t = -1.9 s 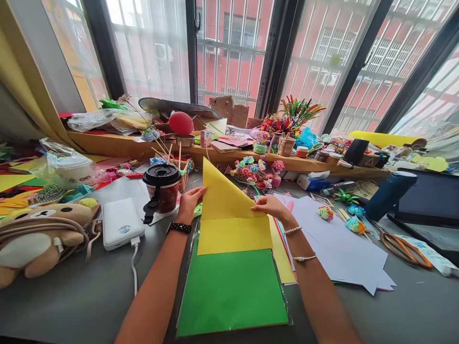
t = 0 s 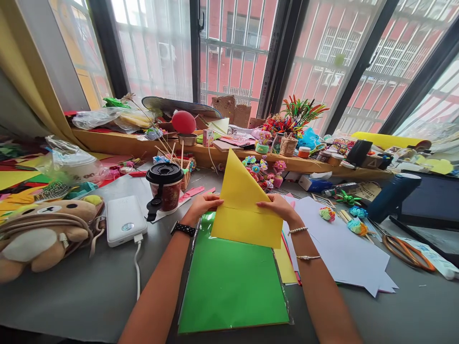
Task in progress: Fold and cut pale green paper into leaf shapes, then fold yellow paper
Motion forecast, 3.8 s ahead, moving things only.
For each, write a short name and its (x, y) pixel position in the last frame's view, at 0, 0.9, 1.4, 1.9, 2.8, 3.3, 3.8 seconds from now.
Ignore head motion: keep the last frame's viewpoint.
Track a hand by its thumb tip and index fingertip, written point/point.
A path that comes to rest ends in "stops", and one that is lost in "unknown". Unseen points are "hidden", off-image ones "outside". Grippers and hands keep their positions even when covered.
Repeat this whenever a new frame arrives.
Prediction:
yellow paper sheet: (245, 207) (246, 207) (242, 200) (243, 198) (265, 202) (270, 200) (276, 203)
left hand: (225, 202)/(223, 200) (226, 201)/(226, 201) (221, 197)/(220, 194) (222, 194)/(222, 193) (248, 173)/(245, 172) (258, 178)/(254, 177) (275, 168)/(272, 161)
right hand: (257, 204)/(257, 204) (258, 205)/(258, 205) (266, 202)/(266, 204) (265, 200)/(267, 205) (275, 185)/(271, 180) (288, 179)/(280, 178) (289, 185)/(288, 187)

